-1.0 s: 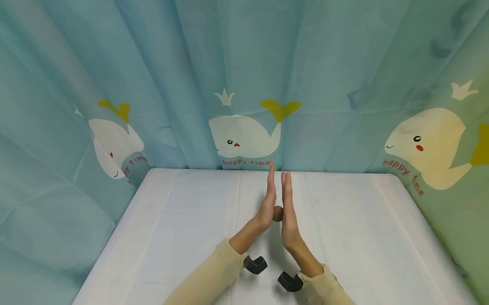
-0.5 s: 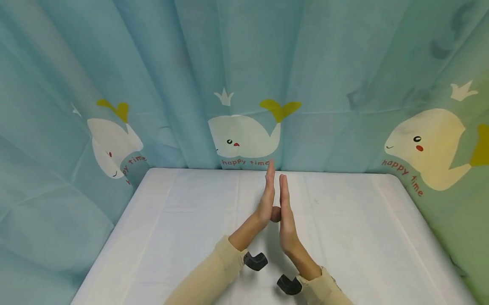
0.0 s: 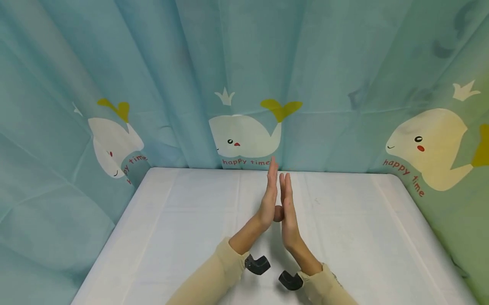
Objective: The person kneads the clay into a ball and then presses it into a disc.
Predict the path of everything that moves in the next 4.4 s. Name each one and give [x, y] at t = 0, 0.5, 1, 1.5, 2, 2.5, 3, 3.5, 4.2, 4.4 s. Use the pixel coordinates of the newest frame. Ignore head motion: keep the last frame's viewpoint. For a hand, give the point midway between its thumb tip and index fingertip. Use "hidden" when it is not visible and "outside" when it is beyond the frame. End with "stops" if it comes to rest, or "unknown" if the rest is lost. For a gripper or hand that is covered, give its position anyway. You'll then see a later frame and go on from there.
brown clay ball: [278, 213] [281, 214] [283, 212] [286, 212] [285, 212] [277, 214] [279, 211] [285, 206] stops
left hand: [273, 167] [275, 171] [273, 173] [277, 178] [279, 180] [272, 170] [272, 167] [274, 176] [272, 171] [272, 171]
right hand: [291, 184] [293, 181] [294, 178] [300, 176] [300, 170] [288, 185] [288, 183] [293, 168] [289, 170] [288, 174]

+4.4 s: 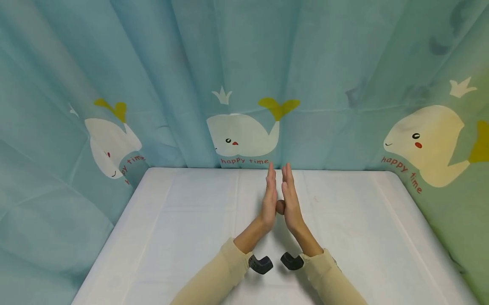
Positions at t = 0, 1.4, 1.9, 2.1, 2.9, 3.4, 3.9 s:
brown clay ball: [280, 207] [289, 202] [293, 201] hidden hidden hidden hidden
left hand: [270, 170] [257, 178] [256, 178] [253, 178] [239, 177] [235, 172] [227, 169]
right hand: [286, 173] [297, 170] [299, 169] [299, 168] [308, 181] [310, 188] [306, 187]

